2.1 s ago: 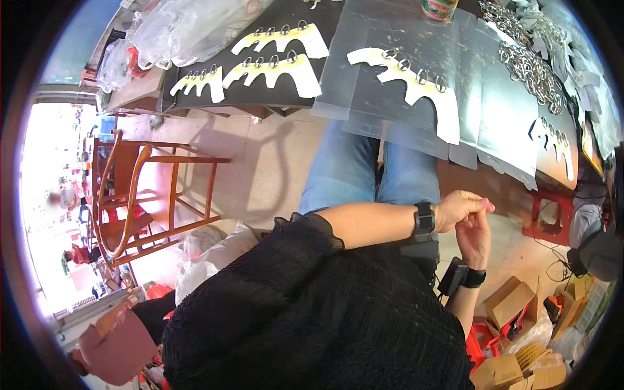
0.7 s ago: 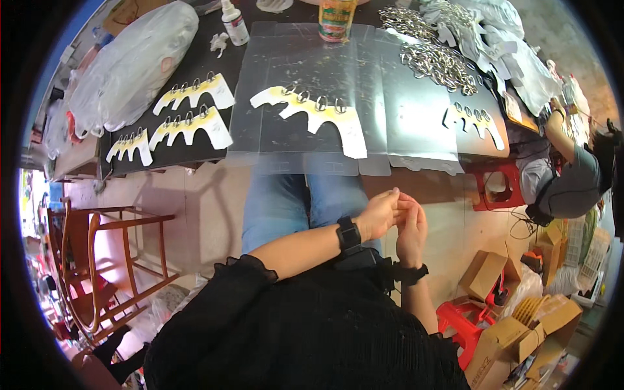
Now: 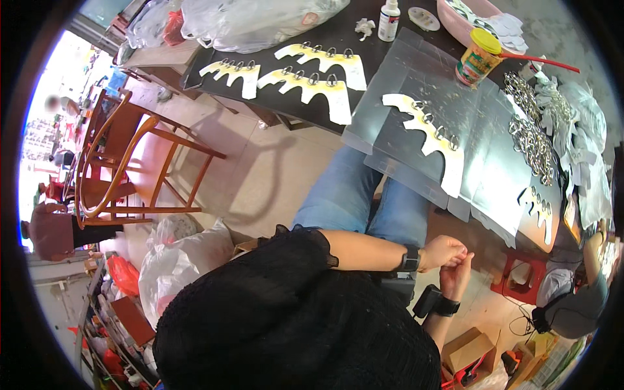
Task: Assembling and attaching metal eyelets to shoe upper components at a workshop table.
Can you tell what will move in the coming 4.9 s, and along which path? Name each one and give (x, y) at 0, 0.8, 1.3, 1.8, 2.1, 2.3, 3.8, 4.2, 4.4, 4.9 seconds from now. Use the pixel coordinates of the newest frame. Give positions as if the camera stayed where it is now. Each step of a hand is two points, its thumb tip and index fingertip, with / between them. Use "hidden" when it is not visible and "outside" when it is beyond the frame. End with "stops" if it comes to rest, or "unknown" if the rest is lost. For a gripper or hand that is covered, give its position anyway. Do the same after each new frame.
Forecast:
left hand: (462, 246)/(465, 254) (455, 232)/(451, 236) (457, 237)/(454, 243) (457, 237)/(452, 245) (453, 227)/(452, 238) (452, 231)/(448, 243) (459, 225)/(454, 240) (460, 234)/(454, 248) (460, 241)/(451, 256) (465, 232)/(449, 256)
right hand: (472, 252)/(461, 246) (457, 236)/(446, 233) (454, 249)/(452, 238) (461, 241)/(451, 236) (459, 244)/(450, 232) (458, 243)/(454, 229) (458, 250)/(461, 233) (460, 246)/(454, 234) (463, 245)/(452, 235) (450, 254)/(451, 243)

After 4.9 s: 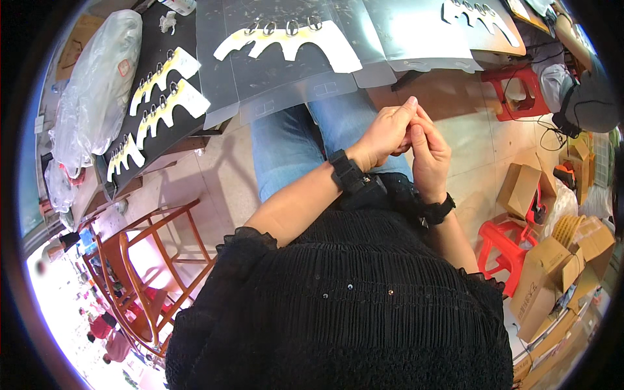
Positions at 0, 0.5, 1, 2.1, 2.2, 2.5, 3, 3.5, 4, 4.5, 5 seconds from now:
left hand: (411, 95)/(415, 130) (420, 99)/(421, 115) (421, 104)/(427, 119) (429, 115)/(423, 115) (429, 115)/(423, 115) (430, 118)/(428, 116) (434, 136)/(436, 132) (439, 136)/(439, 130) (440, 142)/(446, 129) (439, 141)/(437, 137) (436, 137)/(441, 129)
right hand: (415, 128)/(407, 116) (442, 127)/(430, 116) (443, 126)/(429, 115) (443, 132)/(426, 122) (444, 133)/(427, 122) (448, 133)/(431, 122) (453, 141)/(437, 136) (459, 143)/(441, 134) stops

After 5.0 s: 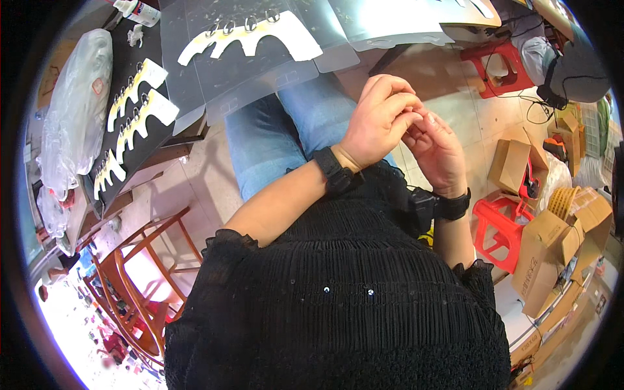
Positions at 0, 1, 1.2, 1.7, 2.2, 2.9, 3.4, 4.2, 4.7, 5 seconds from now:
left hand: (411, 116)/(414, 106) (405, 105)/(407, 104) (409, 115)/(410, 111) (413, 123)/(417, 119) (410, 131)/(416, 124) (410, 127)/(413, 121) (413, 117)/(413, 111) (411, 120)/(412, 115) (418, 125)/(414, 119) (403, 112)/(399, 107)
right hand: (435, 116)/(418, 110) (447, 118)/(429, 105) (439, 118)/(421, 107) (445, 119)/(421, 112) (446, 120)/(421, 115) (449, 120)/(423, 115) (445, 123)/(422, 117) (447, 125)/(415, 119) (469, 117)/(435, 101) (461, 120)/(444, 117)

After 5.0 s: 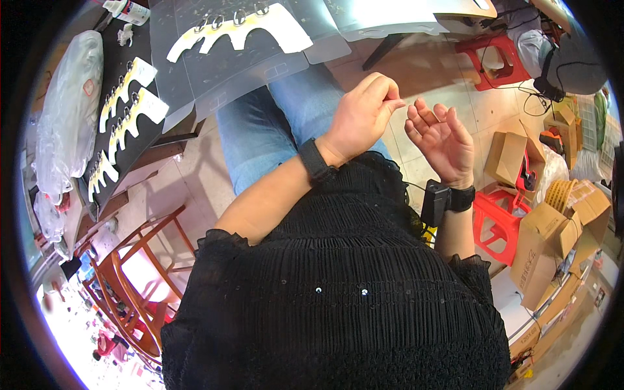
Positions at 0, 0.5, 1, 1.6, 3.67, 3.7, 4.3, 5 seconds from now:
left hand: (398, 103)/(393, 98) (405, 109)/(398, 103) (413, 121)/(404, 107) (409, 115)/(409, 102) (410, 115)/(420, 93) (411, 116)/(420, 94) (373, 82)/(391, 91) (362, 81)/(387, 103)
right hand: (457, 111)/(440, 108) (416, 114)/(422, 96) (425, 120)/(425, 100) (436, 113)/(426, 96) (427, 103)/(425, 103) (427, 103)/(423, 102) (447, 101)/(442, 91) (430, 104)/(422, 101)

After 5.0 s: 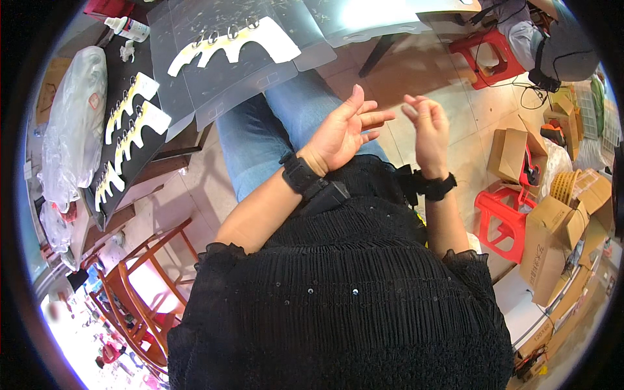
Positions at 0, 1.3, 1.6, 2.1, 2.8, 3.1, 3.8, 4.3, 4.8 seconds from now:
left hand: (352, 84)/(380, 105) (351, 86)/(383, 104) (342, 82)/(385, 100) (357, 94)/(397, 107) (329, 84)/(407, 73) (290, 32)/(390, 39) (307, 59)/(388, 67) (312, 65)/(393, 76) (314, 67)/(387, 81)
right hand: (422, 102)/(414, 100) (433, 106)/(431, 108) (411, 111)/(408, 108) (411, 116)/(410, 120) (454, 82)/(442, 96) (459, 53)/(440, 68) (431, 84)/(421, 77) (434, 90)/(424, 99) (435, 100)/(425, 93)

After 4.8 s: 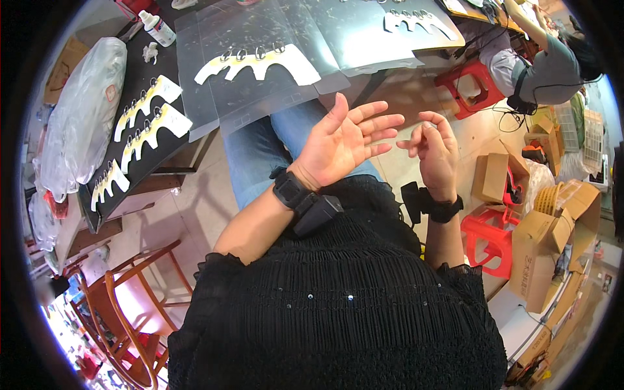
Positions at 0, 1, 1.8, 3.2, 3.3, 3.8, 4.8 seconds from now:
left hand: (335, 90)/(389, 106) (335, 88)/(389, 105) (342, 95)/(389, 114) (406, 168)/(399, 168) (401, 152)/(393, 157) (387, 125)/(379, 136) (400, 129)/(390, 130)
right hand: (426, 122)/(418, 118) (423, 117)/(415, 118) (424, 120)/(416, 130) (416, 158)/(388, 130) (422, 146)/(402, 126) (447, 131)/(410, 121) (424, 137)/(398, 126)

